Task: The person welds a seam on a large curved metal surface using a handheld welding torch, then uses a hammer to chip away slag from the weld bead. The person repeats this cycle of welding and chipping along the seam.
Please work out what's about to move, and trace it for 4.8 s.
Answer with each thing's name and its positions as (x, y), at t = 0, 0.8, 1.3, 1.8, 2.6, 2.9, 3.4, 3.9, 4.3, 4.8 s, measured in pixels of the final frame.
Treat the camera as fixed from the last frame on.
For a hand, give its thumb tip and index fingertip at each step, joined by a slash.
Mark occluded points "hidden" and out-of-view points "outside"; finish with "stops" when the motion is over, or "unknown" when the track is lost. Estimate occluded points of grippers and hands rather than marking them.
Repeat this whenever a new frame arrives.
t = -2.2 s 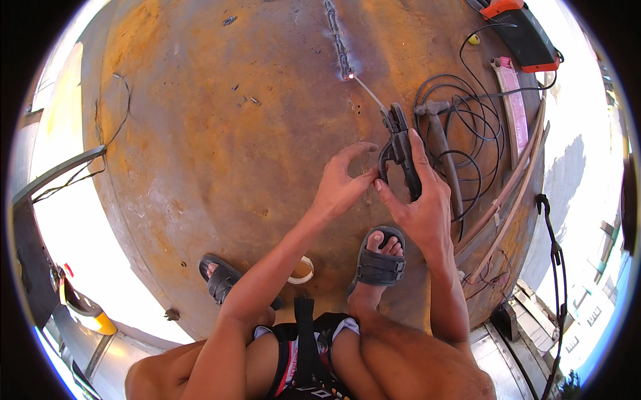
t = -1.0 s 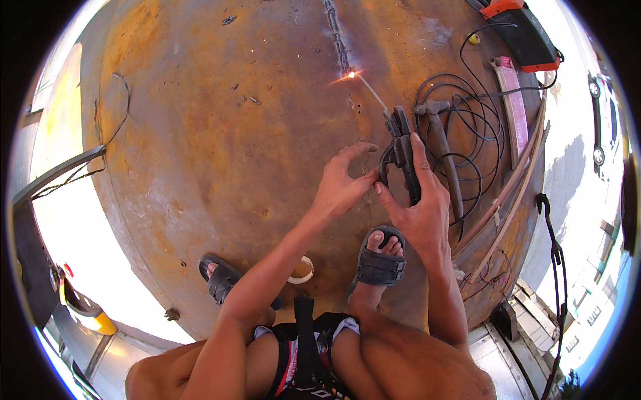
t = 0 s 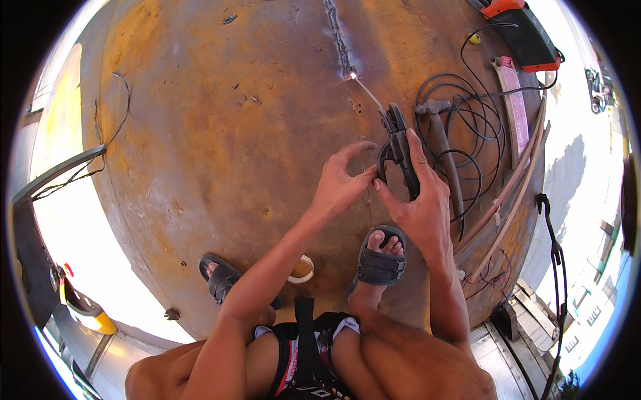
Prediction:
black welding electrode holder with rod: (400, 146) (400, 146) (397, 144) (397, 144) (402, 137) (397, 130) stops
left hand: (369, 170)/(369, 147) (371, 169)/(369, 147) (371, 169)/(369, 147) (373, 168)/(369, 146) (376, 159)/(369, 146) (371, 156)/(367, 143) stops
right hand: (382, 184)/(410, 128) (382, 182)/(413, 128) (381, 182)/(409, 126) (380, 182)/(409, 126) (380, 175)/(415, 118) (379, 171)/(411, 112) stops

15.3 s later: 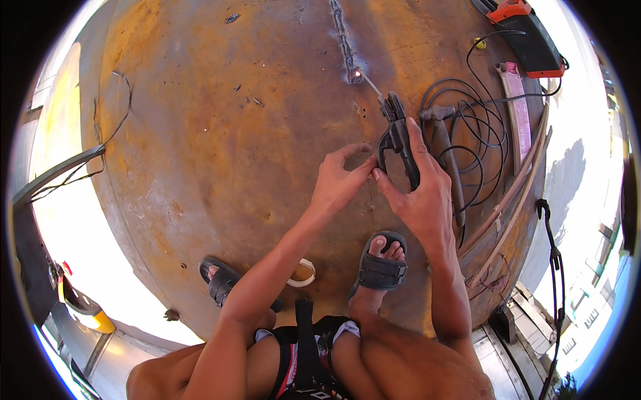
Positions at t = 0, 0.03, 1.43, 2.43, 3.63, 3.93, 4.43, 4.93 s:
black welding electrode holder with rod: (399, 135) (398, 135) (398, 130) (397, 128) (405, 124) (401, 110) (394, 97) (392, 96)
left hand: (370, 158)/(367, 152) (370, 158)/(367, 151) (370, 152)/(366, 146) (369, 152)/(366, 147) (372, 145)/(370, 144) (373, 134)/(366, 136) (368, 126)/(366, 128) (363, 127)/(366, 126)
right hand: (384, 175)/(412, 117) (383, 174)/(412, 117) (379, 168)/(411, 111) (382, 169)/(410, 112) (382, 160)/(418, 104) (383, 147)/(415, 92) (376, 136)/(407, 80) (375, 136)/(404, 79)

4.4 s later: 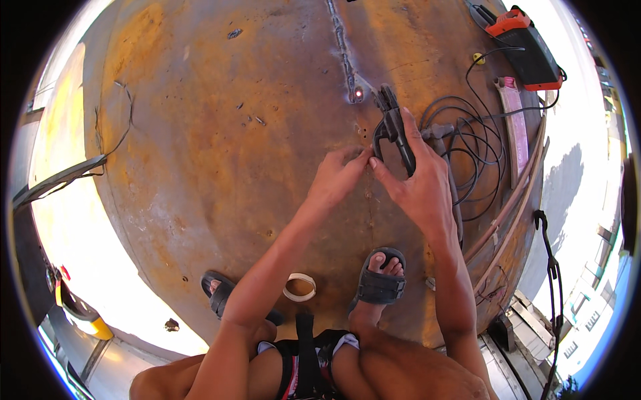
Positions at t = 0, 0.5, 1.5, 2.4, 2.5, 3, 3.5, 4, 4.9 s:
black welding electrode holder with rod: (394, 124) (392, 122) (394, 125) (391, 124) (391, 124) (416, 165) (413, 186) (384, 187) (387, 166)
left hand: (368, 151)/(365, 151) (363, 151)/(365, 150) (368, 150)/(364, 152) (365, 148)/(362, 149) (365, 147)/(363, 150) (385, 179)/(367, 167) (382, 203)/(365, 180) (360, 204)/(348, 181) (363, 186)/(347, 168)
right hand: (376, 163)/(407, 106) (374, 162)/(404, 105) (375, 162)/(408, 107) (372, 163)/(403, 106) (372, 162)/(404, 106) (393, 193)/(431, 151) (407, 210)/(415, 189) (385, 210)/(398, 183) (388, 187)/(398, 165)

